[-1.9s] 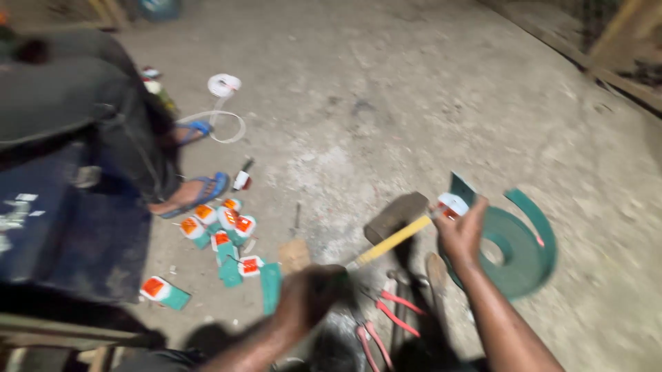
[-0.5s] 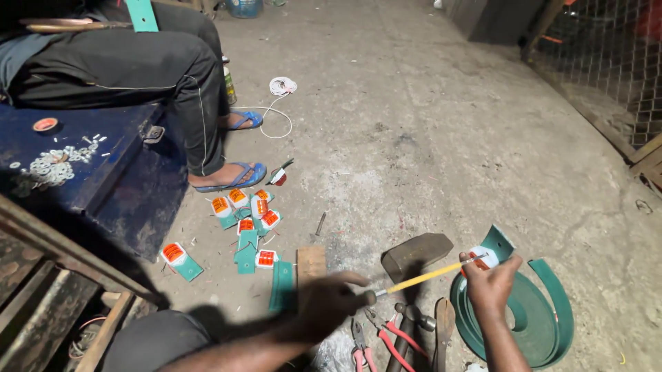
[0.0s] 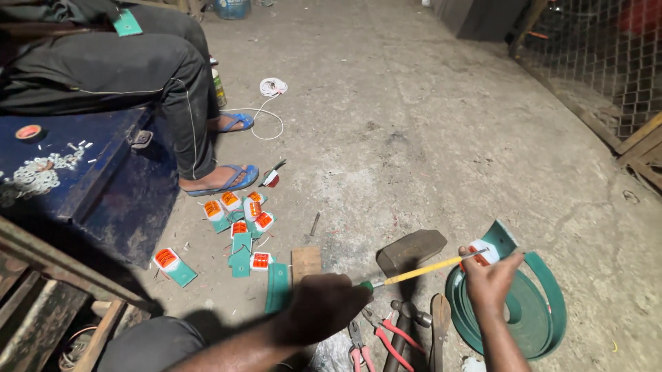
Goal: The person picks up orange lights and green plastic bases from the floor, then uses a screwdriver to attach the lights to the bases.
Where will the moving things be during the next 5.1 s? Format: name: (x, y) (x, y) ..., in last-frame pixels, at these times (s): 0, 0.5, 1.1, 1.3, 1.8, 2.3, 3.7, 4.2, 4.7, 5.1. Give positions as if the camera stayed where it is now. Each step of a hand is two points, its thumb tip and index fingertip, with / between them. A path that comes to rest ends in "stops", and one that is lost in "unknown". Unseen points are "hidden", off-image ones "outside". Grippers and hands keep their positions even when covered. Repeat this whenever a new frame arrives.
yellow screwdriver with green handle: (405, 276) (412, 275) (407, 276) (397, 276) (397, 276) (381, 218) (317, 226) (321, 228) (308, 216) (334, 218)
orange light on green plastic base: (485, 252) (491, 254) (487, 252) (474, 242) (464, 251) (410, 277) (357, 254) (361, 254) (359, 256) (375, 263)
left hand: (370, 302)/(369, 300) (368, 301)/(365, 298) (363, 302)/(371, 292) (358, 292)/(363, 295) (358, 304)/(358, 281) (346, 281)/(339, 257) (328, 265)/(327, 265) (332, 268)/(332, 267) (327, 265)/(322, 261) (351, 282)/(339, 281)
right hand: (469, 249)/(521, 249) (473, 248)/(510, 254) (468, 246)/(502, 249) (457, 247)/(510, 238) (449, 255)/(479, 240) (404, 285)/(417, 258) (405, 262)/(414, 232) (369, 274)/(364, 271) (393, 254)/(395, 242) (404, 247)/(393, 245)

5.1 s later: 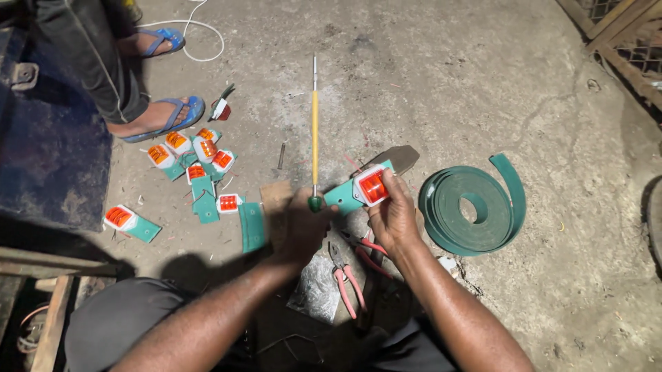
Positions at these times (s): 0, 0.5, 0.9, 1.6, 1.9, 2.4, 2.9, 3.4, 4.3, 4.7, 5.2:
yellow screwdriver with green handle: (316, 143) (338, 146) (386, 181) (405, 208) (400, 208) (409, 205) (398, 203) (406, 201) (411, 209) (413, 208) (407, 197)
orange light on green plastic base: (362, 190) (377, 190) (479, 177) (487, 179) (482, 177) (488, 178) (488, 177) (482, 171) (483, 173) (488, 172) (489, 174)
left hand: (337, 210)/(324, 210) (339, 219)/(327, 217) (335, 231)/(332, 201) (348, 243)/(346, 219) (346, 243)/(344, 221) (353, 237)/(357, 219) (343, 229)/(338, 220) (349, 236)/(351, 224) (339, 231)/(347, 229) (348, 241)/(355, 239) (345, 231)/(350, 214)
right hand: (394, 171)/(381, 169) (399, 173)/(388, 164) (464, 171)/(506, 157) (471, 168)/(490, 156) (463, 169)/(482, 155) (463, 172)/(482, 160) (462, 170)/(482, 158) (460, 171)/(524, 152) (462, 168)/(500, 163) (464, 168)/(505, 164) (468, 167)/(505, 165)

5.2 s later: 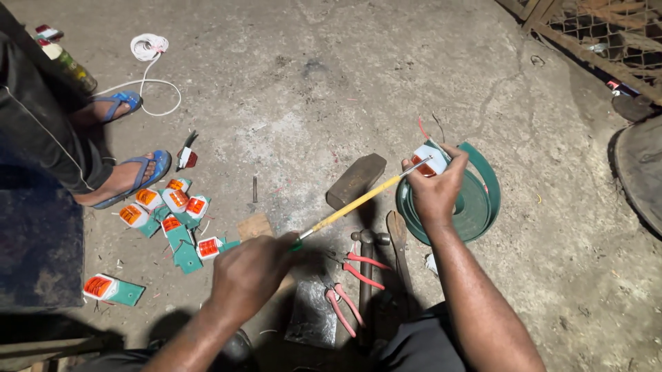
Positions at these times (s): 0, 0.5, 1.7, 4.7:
yellow screwdriver with green handle: (349, 208) (357, 218) (349, 211) (342, 225)
orange light on green plastic base: (428, 161) (421, 161) (429, 167) (405, 171)
left hand: (299, 257)/(296, 240) (301, 271)/(312, 252) (296, 254)/(302, 240) (284, 253)/(290, 245)
right hand: (407, 160)/(440, 149) (403, 161)/(435, 149) (409, 166)/(442, 153) (385, 171)/(414, 155)

